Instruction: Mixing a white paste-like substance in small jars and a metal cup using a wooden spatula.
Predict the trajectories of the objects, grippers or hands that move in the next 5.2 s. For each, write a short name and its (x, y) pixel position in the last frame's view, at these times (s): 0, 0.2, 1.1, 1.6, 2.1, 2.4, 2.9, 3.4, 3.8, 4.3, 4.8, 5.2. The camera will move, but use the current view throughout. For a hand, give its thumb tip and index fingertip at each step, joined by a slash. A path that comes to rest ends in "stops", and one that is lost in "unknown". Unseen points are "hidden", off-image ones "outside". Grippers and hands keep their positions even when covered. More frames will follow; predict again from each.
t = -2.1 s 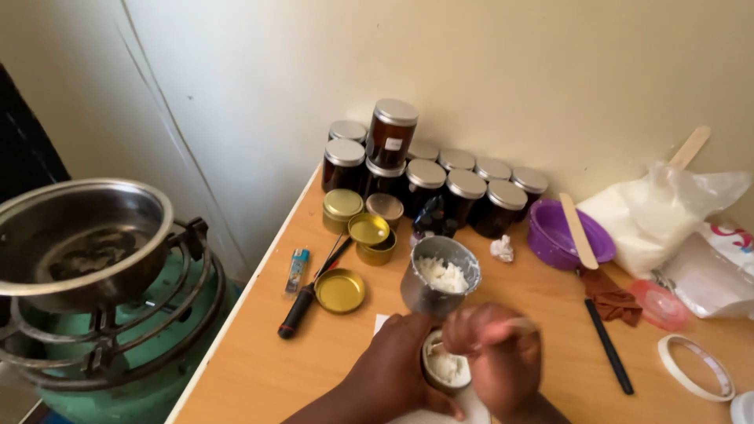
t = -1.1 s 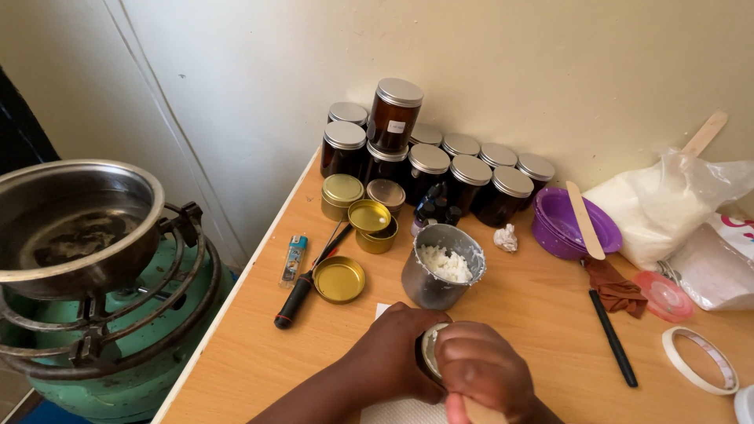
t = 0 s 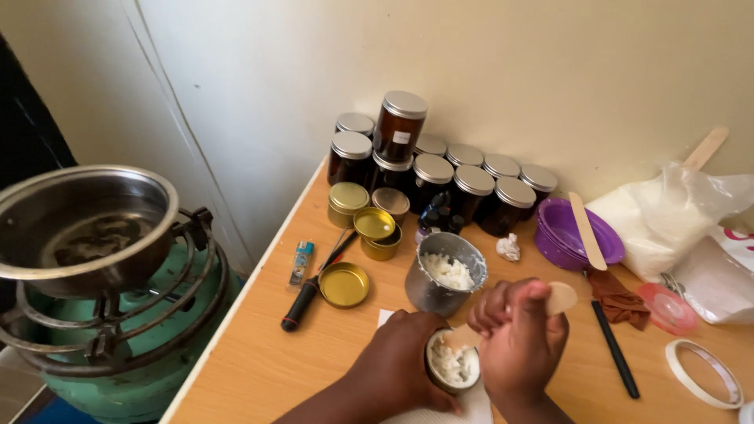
small gold tin of white paste: (452, 362) (449, 361) (446, 364) (445, 363) (440, 361) (446, 365) (448, 360) (448, 362) (432, 362) (435, 364) (442, 364) (449, 354)
wooden spatula: (514, 318) (526, 317) (512, 347) (512, 341) (492, 340) (493, 330) (530, 316) (513, 323) (477, 412) (482, 373) (500, 311) (522, 299)
left hand: (454, 420)/(447, 330) (440, 415)/(445, 326) (439, 413)/(448, 334) (438, 414)/(446, 327) (437, 411)/(449, 345) (437, 409)/(449, 350) outside/(446, 320) (443, 417)/(449, 325) (425, 407)/(447, 349) (427, 408)/(445, 354) (430, 408)/(444, 326) (448, 402)/(452, 308)
right hand: (541, 287)/(511, 321) (563, 287)/(530, 324) (521, 350)/(503, 364) (528, 337)/(505, 352) (491, 333)/(477, 351) (501, 308)/(486, 342) (572, 293)/(535, 325) (530, 307)/(508, 340) (461, 393)/(471, 406) (470, 372)/(462, 375) (538, 277)/(505, 310) (559, 268)/(525, 297)

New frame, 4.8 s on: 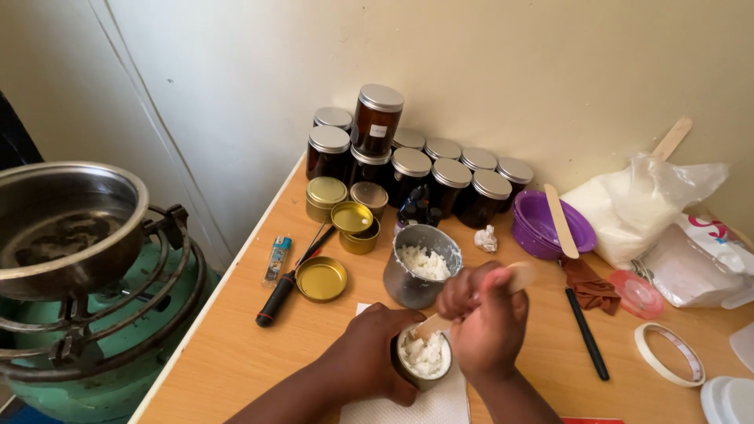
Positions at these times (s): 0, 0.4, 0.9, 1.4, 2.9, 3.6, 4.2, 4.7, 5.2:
small gold tin of white paste: (422, 356) (426, 345) (434, 213) (439, 210) (438, 216) (448, 219) (456, 212) (451, 218) (448, 221)
wooden spatula: (474, 302) (492, 288) (531, 217) (524, 236) (519, 259) (535, 234) (543, 247) (528, 243) (537, 253)
left hand: (409, 399)/(424, 318) (425, 392)/(429, 301) (414, 226)/(456, 185) (402, 220)/(461, 181) (413, 213)/(462, 191) (423, 220)/(464, 199) (430, 211)/(470, 195) (434, 219)/(471, 200) (429, 219)/(472, 198)
right hand: (509, 267)/(480, 300) (526, 257)/(495, 286) (551, 215)/(523, 211) (530, 233)/(525, 226) (506, 248)/(511, 239) (543, 216)/(526, 228) (533, 229)/(520, 228) (546, 227)/(539, 236) (533, 251)/(534, 242)

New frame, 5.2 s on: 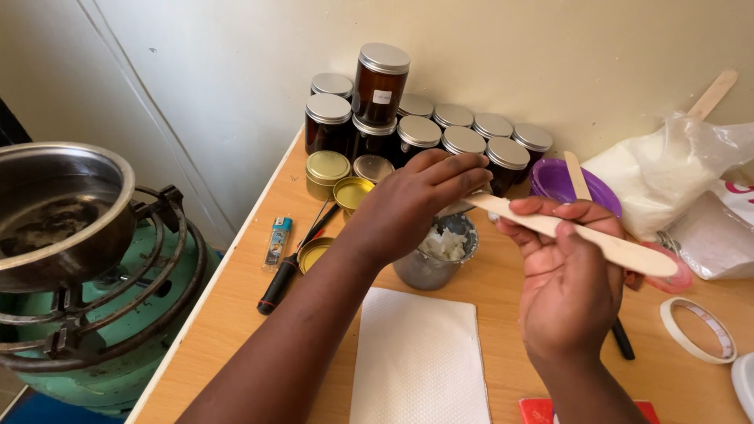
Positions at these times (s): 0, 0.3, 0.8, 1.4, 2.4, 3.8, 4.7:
small gold tin of white paste: (462, 198) (460, 198) (462, 186) (455, 180) (445, 180) (448, 363) (443, 351)
wooden spatula: (568, 233) (571, 238) (573, 223) (584, 213) (519, 246) (592, 268) (507, 305)
left hand: (440, 197)/(489, 172) (444, 196)/(487, 170) (429, 190)/(477, 159) (443, 202)/(465, 141) (417, 196)/(458, 148) (442, 415)/(451, 325) (454, 409)/(437, 316)
right hand: (563, 231)/(564, 221) (559, 230)/(564, 218) (566, 206)/(563, 204) (603, 213)/(603, 201) (502, 249)/(502, 227) (636, 242)/(614, 251) (529, 274)/(502, 284)

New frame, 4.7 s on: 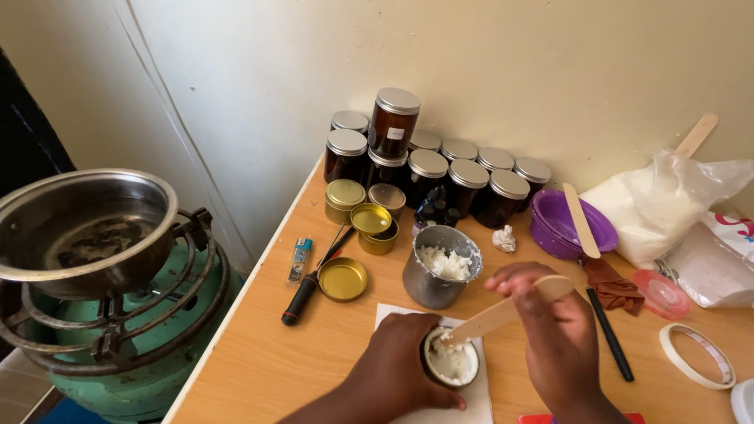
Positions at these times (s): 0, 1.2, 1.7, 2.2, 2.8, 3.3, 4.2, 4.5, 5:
small gold tin of white paste: (450, 358) (440, 348) (440, 349) (449, 351) (445, 352) (433, 352) (443, 352) stops
wooden spatula: (507, 311) hidden (489, 349) (508, 301) (524, 316) (480, 368) (525, 303) (509, 322) (521, 318)
left hand: (461, 411)/(445, 327) (441, 381)/(446, 341) (438, 383)/(443, 344) (446, 400)/(447, 322) (442, 399)/(445, 330) (437, 391)/(439, 346) (435, 389)/(448, 329) (438, 361)/(444, 351) (437, 376)/(439, 354)
right hand: (525, 284)/(502, 293) (450, 362)/(472, 373) (469, 347)/(471, 355) (548, 271)/(514, 303) (545, 306)/(511, 334) (453, 366)/(460, 366) (554, 279)/(519, 317) (527, 313)/(496, 340) (548, 302)/(511, 336)

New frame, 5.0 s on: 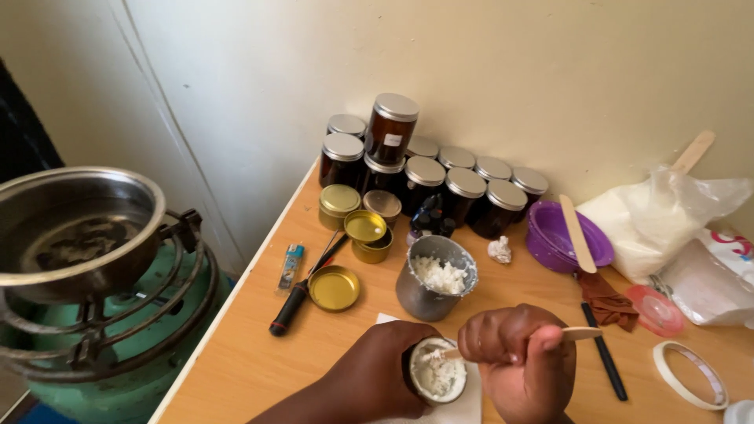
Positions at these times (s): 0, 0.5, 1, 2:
wooden spatula: (521, 344) (484, 361) (481, 350) (479, 371)
left hand: (431, 397)/(433, 374) (425, 407)/(427, 381) (445, 391)/(429, 385) (447, 403)/(426, 386)
right hand: (550, 330)/(509, 362) (474, 362)/(473, 382) (482, 336)/(473, 366) (466, 363)/(465, 387)

